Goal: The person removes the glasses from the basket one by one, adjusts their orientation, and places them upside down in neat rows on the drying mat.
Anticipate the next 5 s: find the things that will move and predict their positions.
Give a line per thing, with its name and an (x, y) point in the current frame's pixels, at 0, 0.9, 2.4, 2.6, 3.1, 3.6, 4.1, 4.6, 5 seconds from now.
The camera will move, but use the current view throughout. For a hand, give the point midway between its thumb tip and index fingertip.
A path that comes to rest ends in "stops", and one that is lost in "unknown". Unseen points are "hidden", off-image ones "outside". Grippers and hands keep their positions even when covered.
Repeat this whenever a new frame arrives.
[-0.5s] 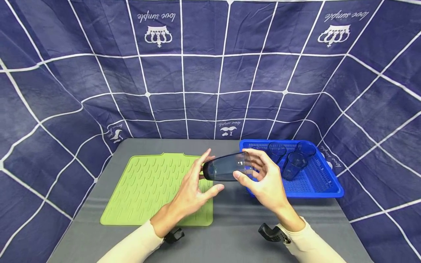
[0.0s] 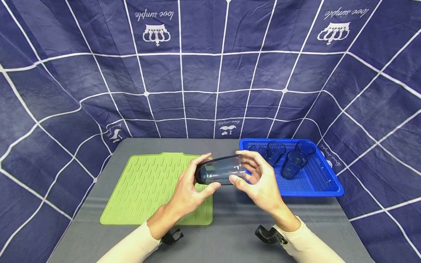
dark translucent drinking glass: (221, 170) (215, 173) (209, 168) (209, 167) (198, 165) (184, 162) (173, 157) (164, 155) (158, 155)
left hand: (213, 172) (205, 174) (210, 161) (209, 161) (196, 158) (181, 154) (168, 148) (158, 147) (153, 146)
right hand: (233, 167) (228, 172) (210, 179) (210, 178) (211, 171) (230, 163) (243, 155) (251, 151) (255, 150)

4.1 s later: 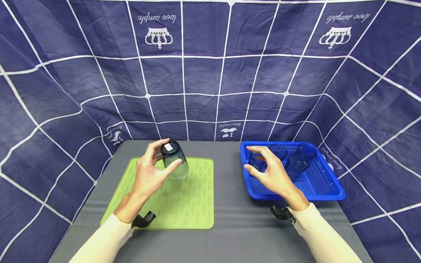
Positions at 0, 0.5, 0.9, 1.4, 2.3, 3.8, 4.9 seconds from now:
dark translucent drinking glass: (175, 160) (166, 158) (160, 158) (153, 158) (145, 159) (139, 162) (139, 163)
left hand: (170, 151) (160, 150) (154, 149) (147, 148) (138, 148) (130, 155) (130, 156)
right hand: (244, 158) (252, 154) (257, 153) (259, 150) (263, 150) (260, 153) (256, 156)

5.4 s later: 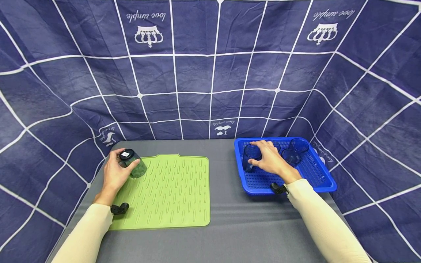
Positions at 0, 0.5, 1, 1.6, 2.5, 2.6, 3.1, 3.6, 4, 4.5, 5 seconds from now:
dark translucent drinking glass: (251, 158) (251, 157) (251, 157) (251, 158) (254, 158) (255, 157) (257, 155) (257, 154) (255, 152) (249, 153) (243, 157)
right hand: (249, 152) (248, 152) (249, 152) (249, 153) (253, 151) (253, 151) (256, 150) (257, 149) (255, 147) (250, 149) (244, 153)

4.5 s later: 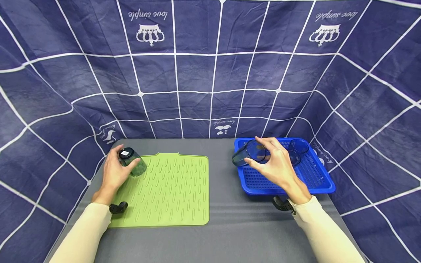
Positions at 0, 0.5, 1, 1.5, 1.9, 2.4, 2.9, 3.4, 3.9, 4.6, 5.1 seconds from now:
dark translucent drinking glass: (249, 153) (243, 157) (238, 160) (235, 162) (230, 164) (224, 165) (219, 168) (215, 168) (212, 169) (208, 164) (206, 162)
left hand: (124, 153) (125, 147) (136, 146) (151, 149) (157, 152) (167, 155) (179, 159) (185, 164) (190, 167) (195, 165) (197, 162)
right hand: (250, 149) (244, 153) (239, 156) (236, 159) (233, 161) (229, 163) (225, 166) (222, 166) (221, 166) (220, 162) (218, 160)

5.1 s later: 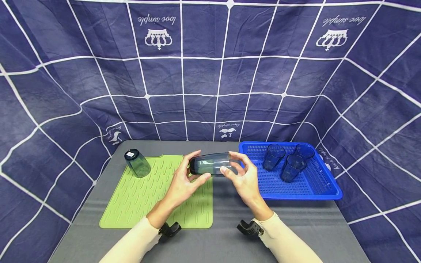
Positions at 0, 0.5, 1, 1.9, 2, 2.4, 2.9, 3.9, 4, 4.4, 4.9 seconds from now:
dark translucent drinking glass: (210, 164) (209, 164) (207, 166) (202, 165) (201, 166) (198, 166) (191, 164) (174, 164) (173, 164) (170, 164) (168, 164)
left hand: (202, 165) (201, 164) (199, 165) (190, 160) (190, 160) (191, 159) (186, 157) (172, 156) (170, 156) (167, 155) (166, 155)
right hand: (223, 162) (223, 163) (221, 164) (212, 171) (212, 171) (212, 169) (223, 163) (241, 156) (243, 155) (248, 154) (256, 153)

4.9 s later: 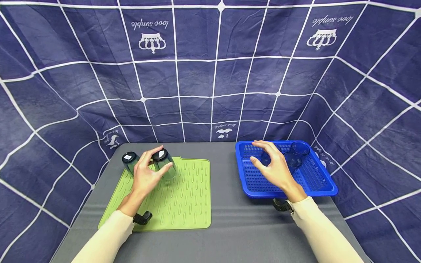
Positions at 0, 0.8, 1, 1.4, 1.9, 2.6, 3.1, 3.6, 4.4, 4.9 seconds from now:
right hand: (251, 152) (261, 150) (263, 150) (268, 148) (271, 149) (271, 151) (271, 150) (266, 148) (264, 152) (263, 153)

